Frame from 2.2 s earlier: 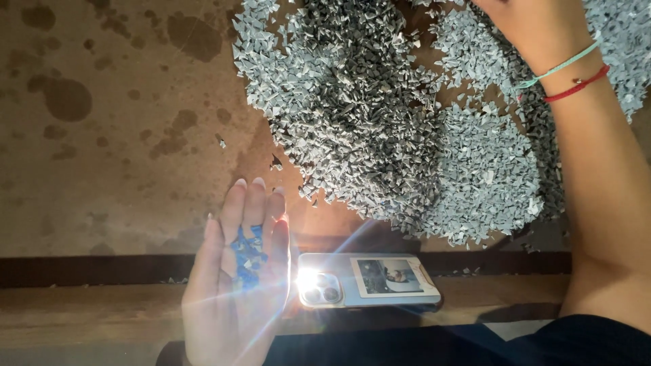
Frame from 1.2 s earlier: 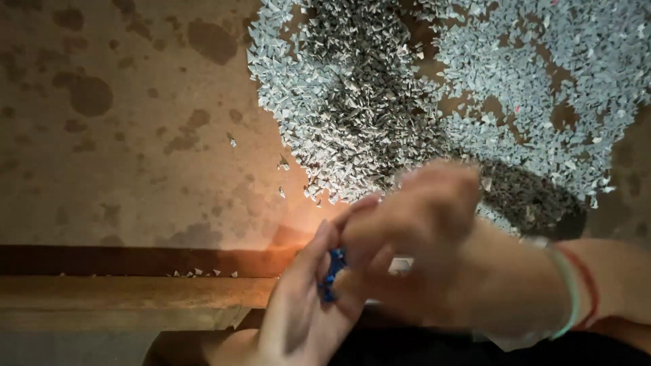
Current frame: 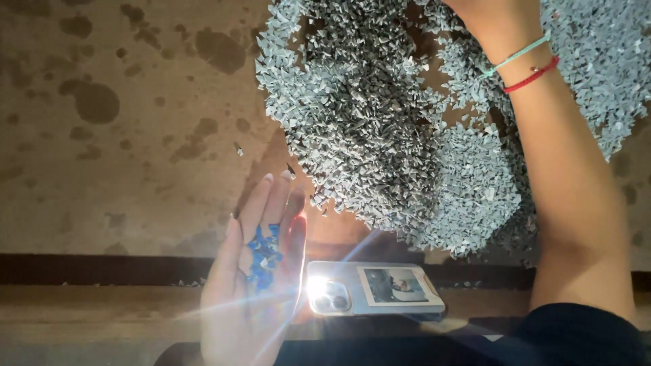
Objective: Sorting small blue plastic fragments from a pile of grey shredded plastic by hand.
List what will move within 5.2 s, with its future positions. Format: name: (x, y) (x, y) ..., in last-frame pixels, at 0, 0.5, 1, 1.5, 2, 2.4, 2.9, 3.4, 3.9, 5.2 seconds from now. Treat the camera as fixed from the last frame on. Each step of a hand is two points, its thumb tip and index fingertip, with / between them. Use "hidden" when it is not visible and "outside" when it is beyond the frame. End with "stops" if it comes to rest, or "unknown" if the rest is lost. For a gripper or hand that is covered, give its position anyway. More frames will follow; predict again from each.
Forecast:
smartphone with lit flashlight: (374, 290) (374, 290) (374, 290) (374, 290) (374, 290) (374, 290) (374, 290) (374, 290) (374, 290) (478, 252)
handful of blue plastic fragments: (263, 257) (259, 259) (279, 257) (304, 236) (304, 244) (292, 256) (285, 262) (267, 256) (266, 250) (265, 258)
pile of grey shredded plastic: (432, 117) (432, 117) (432, 117) (432, 117) (432, 117) (432, 117) (453, 145) (455, 146) (449, 138) (446, 141)
left hand: (235, 221)/(271, 183) (226, 224)/(262, 183) (248, 215)/(289, 174) (277, 218)/(318, 181) (280, 223)/(311, 183) (276, 213)/(301, 181) (264, 226)/(265, 170) (252, 233)/(226, 186) (243, 224)/(222, 181) (237, 227)/(215, 194)

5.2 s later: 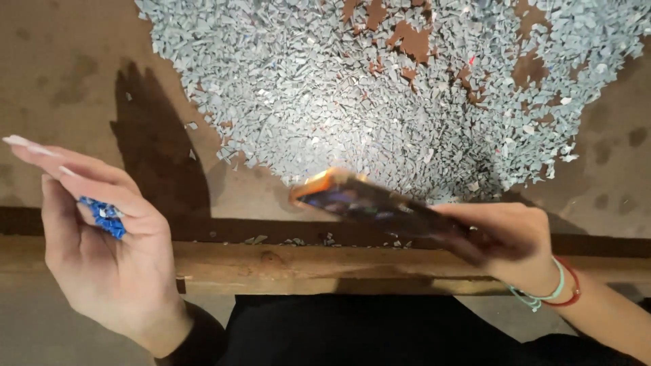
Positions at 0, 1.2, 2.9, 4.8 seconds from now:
smartphone with lit flashlight: (397, 213) (346, 239) (348, 245) (348, 245)
handful of blue plastic fragments: (104, 217) (118, 216) (144, 215) (144, 220)
left hand: (54, 183)/(15, 145) (76, 185)/(33, 148) (102, 180)/(60, 144) (100, 184)/(61, 146)
right hand: (444, 233)/(439, 209) (427, 264)/(400, 242) (311, 35)/outside unknown

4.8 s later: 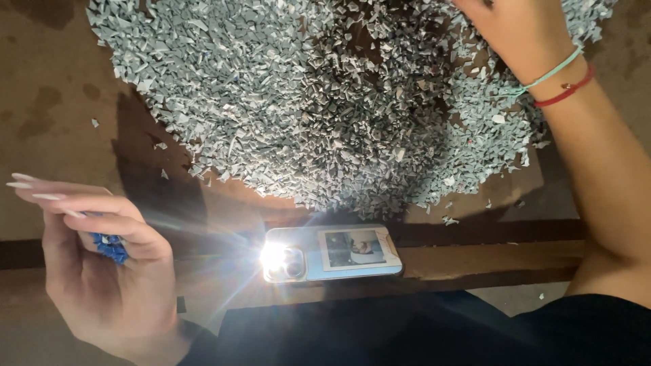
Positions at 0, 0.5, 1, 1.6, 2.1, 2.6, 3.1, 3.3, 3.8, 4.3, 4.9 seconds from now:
handful of blue plastic fragments: (110, 246) (189, 253) (253, 273) (338, 266) (404, 269) (163, 251) (157, 228) stops
left hand: (60, 215)/(17, 181) (152, 215)/(145, 180) (223, 234)/(236, 205) (321, 228)/(362, 190) (398, 225)/(453, 207) (127, 224)/(142, 171) (109, 206)/(115, 159) (105, 211)/(109, 161) (100, 214)/(102, 164) (102, 212)/(103, 165) (105, 214)/(102, 169)

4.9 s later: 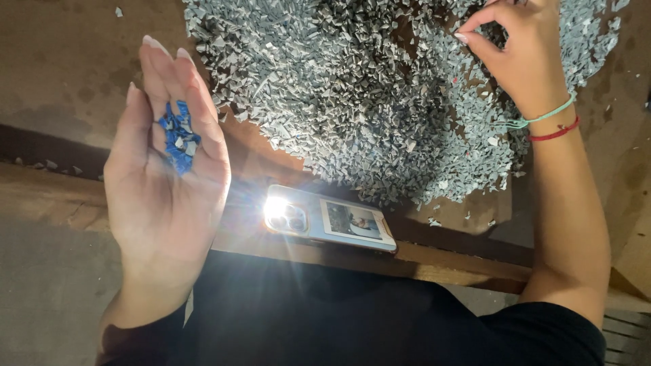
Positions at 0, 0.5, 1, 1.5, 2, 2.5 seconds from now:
handful of blue plastic fragments: (179, 136) (370, 221) (322, 202) (272, 195) (273, 195) (343, 189)
left hand: (138, 94)/(147, 47) (362, 162)/(409, 152) (322, 149)/(366, 132) (245, 141)/(298, 109) (247, 144)/(297, 110) (337, 138)/(377, 115)
right hand: (458, 31)/(467, 30) (500, 148)/(500, 161) (479, 44)/(488, 48) (456, 34)/(466, 31) (457, 29)/(468, 32) (457, 115)/(484, 103)

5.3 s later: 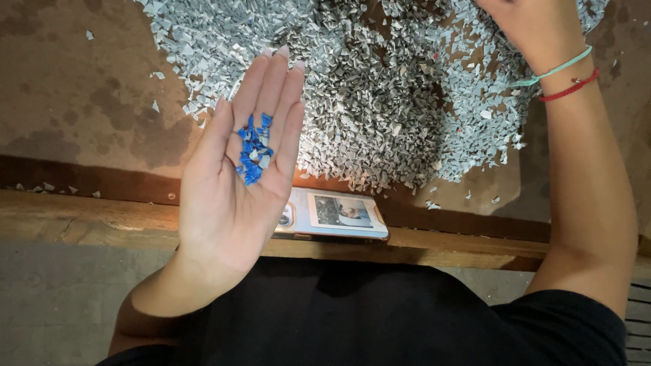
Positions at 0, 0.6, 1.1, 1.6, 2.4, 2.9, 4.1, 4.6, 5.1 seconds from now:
handful of blue plastic fragments: (254, 148) (255, 152) (376, 216) (412, 242) (408, 238) (360, 230) (359, 232) (404, 234) (493, 219)
left hand: (224, 104)/(264, 61) (224, 108)/(266, 67) (381, 162)/(423, 153) (427, 197)/(470, 204) (417, 193)/(458, 197) (348, 178)/(394, 162) (346, 185)/(388, 161) (404, 186)/(441, 163) (494, 182)/(530, 171)

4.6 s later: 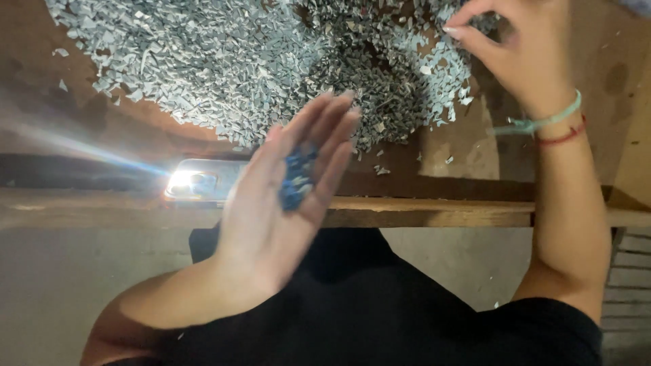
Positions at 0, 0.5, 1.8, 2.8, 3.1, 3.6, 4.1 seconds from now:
handful of blue plastic fragments: (298, 178) (416, 165) (360, 188) (362, 182) (352, 172) (351, 163) (350, 165)
left hand: (285, 123)/(331, 98) (408, 123)/(446, 108) (340, 145)/(375, 105) (350, 142)/(389, 105) (336, 131)/(377, 91) (334, 121)/(378, 82) (336, 122)/(377, 83)
right hand: (444, 28)/(455, 29) (446, 140)/(449, 135) (433, 58)/(442, 56) (439, 54)/(445, 49) (440, 55)/(448, 47) (433, 53)/(446, 50) (431, 55)/(442, 49)

